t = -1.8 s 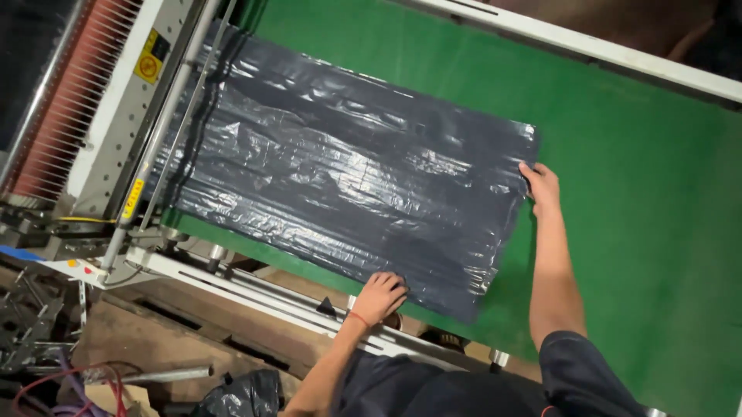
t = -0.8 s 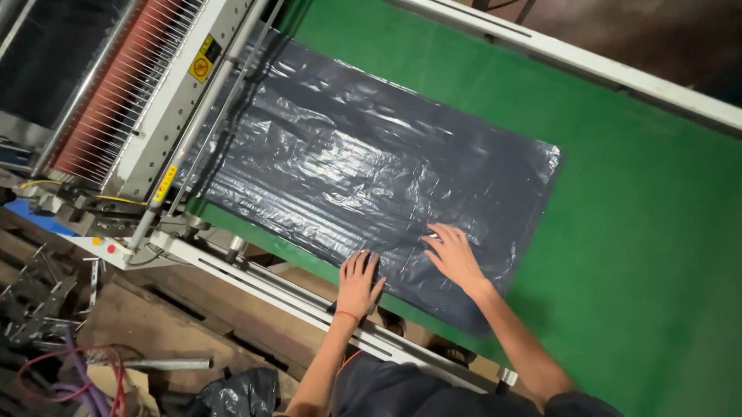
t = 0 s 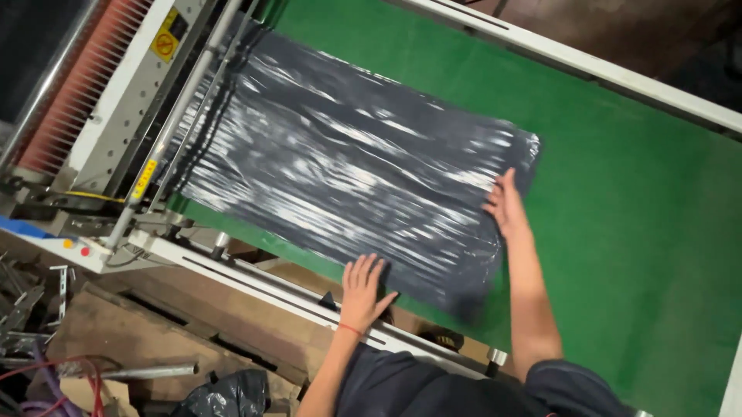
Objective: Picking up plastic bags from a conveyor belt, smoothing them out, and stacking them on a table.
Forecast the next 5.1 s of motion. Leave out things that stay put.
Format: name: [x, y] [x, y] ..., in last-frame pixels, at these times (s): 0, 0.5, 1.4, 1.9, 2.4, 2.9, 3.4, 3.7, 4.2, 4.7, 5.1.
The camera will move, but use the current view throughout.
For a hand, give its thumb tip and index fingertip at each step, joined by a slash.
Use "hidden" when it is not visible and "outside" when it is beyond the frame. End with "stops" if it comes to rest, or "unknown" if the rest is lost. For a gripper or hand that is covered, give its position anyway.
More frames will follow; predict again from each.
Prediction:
first stack of dark grey plastic bags: [350, 174] [350, 174] [350, 174] [350, 174] [350, 174] [350, 174] [350, 174] [350, 174] [350, 174] [378, 180] [438, 185]
left hand: [397, 292]/[384, 263] [412, 292]/[406, 291] [405, 313]/[405, 299] [367, 284]/[362, 267] [395, 291]/[393, 270] [402, 282]/[397, 280] [402, 279]/[397, 277] [403, 283]/[399, 280] [387, 290]/[385, 283] [410, 293]/[414, 271] [481, 308]/[480, 306]
right hand: [510, 169]/[490, 174] [518, 164]/[535, 161] [419, 241]/[417, 231] [431, 179]/[423, 179] [509, 161]/[527, 172] [519, 159]/[529, 157] [519, 159]/[538, 149] [431, 203]/[434, 191] [431, 206]/[434, 207] [466, 306]/[451, 313] [555, 313]/[533, 320]

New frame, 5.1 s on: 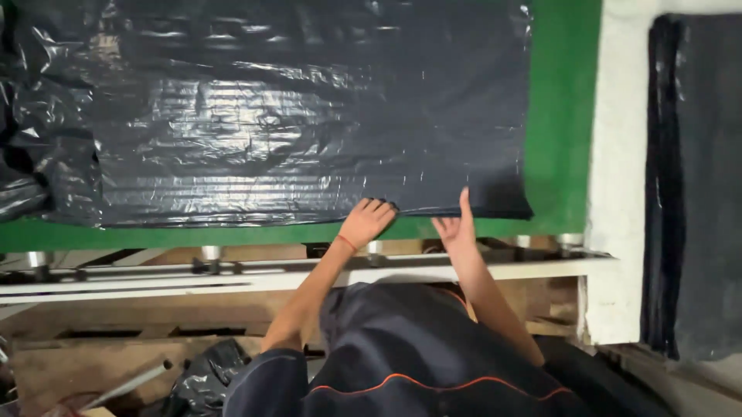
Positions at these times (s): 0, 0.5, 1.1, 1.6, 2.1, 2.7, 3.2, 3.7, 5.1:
first stack of dark grey plastic bags: [315, 107] [510, 94] outside outside outside [711, 111] hidden hidden hidden
left hand: [393, 212]/[392, 211] [460, 155]/[451, 148] outside [706, 115]/[683, 107] [697, 120]/[686, 114] [380, 241]/[377, 224] [289, 239]/[281, 216] [294, 214]/[291, 212] [278, 239]/[263, 219]
right hand: [460, 187]/[452, 199] [694, 123]/[676, 133] outside [725, 325]/[706, 326] [703, 353]/[708, 358] [575, 202]/[596, 200] [386, 75]/[362, 85] [344, 79]/[360, 76] [329, 62]/[330, 74]

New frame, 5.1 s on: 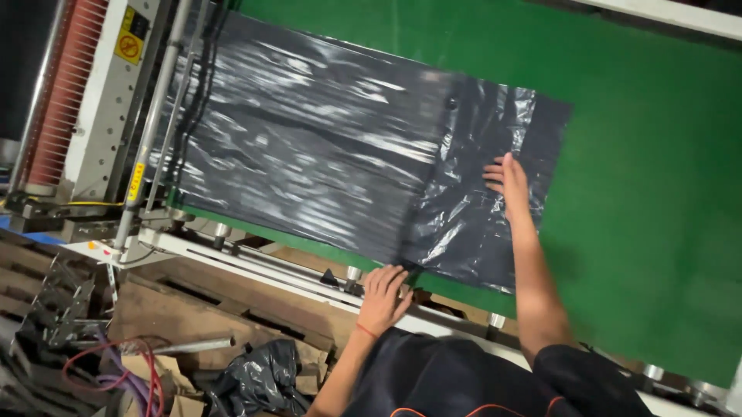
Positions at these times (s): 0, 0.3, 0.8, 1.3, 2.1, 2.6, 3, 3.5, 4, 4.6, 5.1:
left hand: [412, 292]/[407, 271] [420, 288]/[416, 258] [418, 289]/[417, 265] [422, 290]/[420, 268] [410, 297]/[408, 275] [410, 286]/[402, 257] [408, 284]/[402, 258] [409, 285]/[403, 259] [408, 285]/[402, 257] [401, 292]/[394, 263] [397, 284]/[388, 254]
right hand: [508, 154]/[498, 160] [533, 150]/[517, 159] [500, 144]/[515, 143] [505, 146]/[515, 146] [468, 178]/[470, 181] [521, 157]/[514, 158] [503, 146]/[513, 144] [502, 147]/[513, 145] [472, 161]/[481, 162] [506, 142]/[502, 149] [502, 147]/[514, 145]

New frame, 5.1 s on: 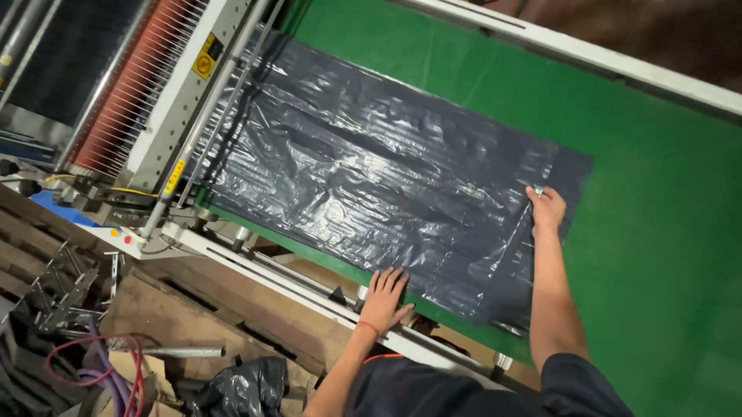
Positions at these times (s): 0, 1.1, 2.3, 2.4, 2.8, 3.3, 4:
left hand: [414, 306]/[408, 275] [413, 305]/[410, 274] [425, 318]/[424, 289] [426, 316]/[424, 289] [424, 315]/[425, 288] [429, 323]/[426, 298] [437, 334]/[424, 306]
right hand: [528, 187]/[540, 186] [486, 227]/[498, 226] [515, 201]/[525, 200] [516, 203]/[526, 201] [518, 204]/[530, 203] [504, 214]/[510, 223] [561, 201]/[521, 198]

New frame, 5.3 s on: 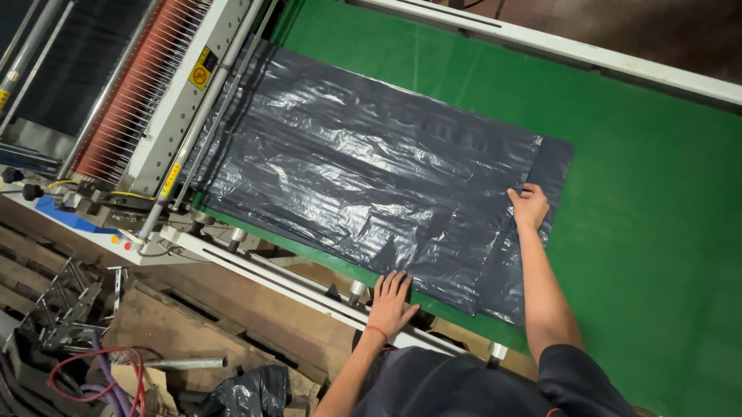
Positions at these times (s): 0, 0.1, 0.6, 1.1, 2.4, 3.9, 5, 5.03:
left hand: [421, 307]/[411, 277] [421, 307]/[411, 276] [411, 300]/[403, 275] [414, 301]/[401, 266] [415, 300]/[406, 273] [416, 307]/[405, 279] [423, 326]/[414, 297] [422, 326]/[415, 297]
right hand: [509, 190]/[525, 186] [510, 191]/[528, 187] [504, 178]/[497, 182] [516, 182]/[523, 184] [487, 196]/[499, 197] [502, 196]/[516, 194] [490, 232]/[491, 228] [490, 230]/[489, 226]

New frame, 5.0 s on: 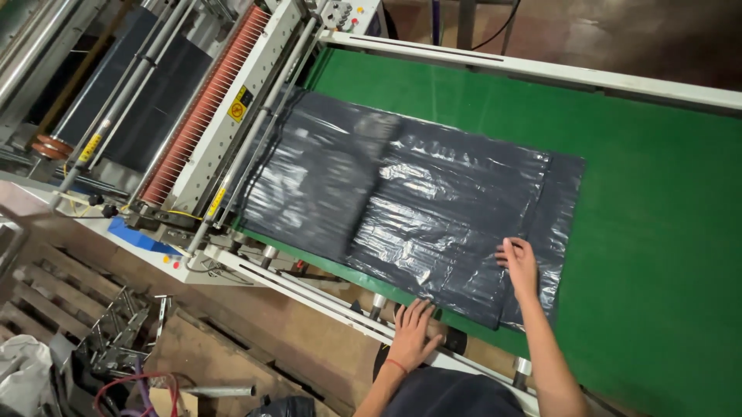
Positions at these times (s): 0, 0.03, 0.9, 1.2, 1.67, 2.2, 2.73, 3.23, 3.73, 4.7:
second stack of dark grey plastic bags: [415, 208] [415, 208] [415, 208] [415, 208] [415, 208] [415, 208] [415, 208] [555, 252] [670, 245] outside
left hand: [443, 334]/[434, 306] [442, 334]/[434, 306] [444, 327]/[435, 296] [445, 326]/[435, 297] [445, 326]/[437, 297] [447, 328]/[442, 302] [411, 317]/[407, 317] [533, 325]/[542, 341] [669, 255]/[652, 242] outside
right hand: [505, 241]/[508, 239] [505, 239]/[505, 237] [521, 203]/[535, 203] [524, 204]/[535, 207] [525, 204]/[534, 207] [518, 201]/[519, 207] [498, 314]/[486, 328] [693, 389]/[646, 386] outside outside

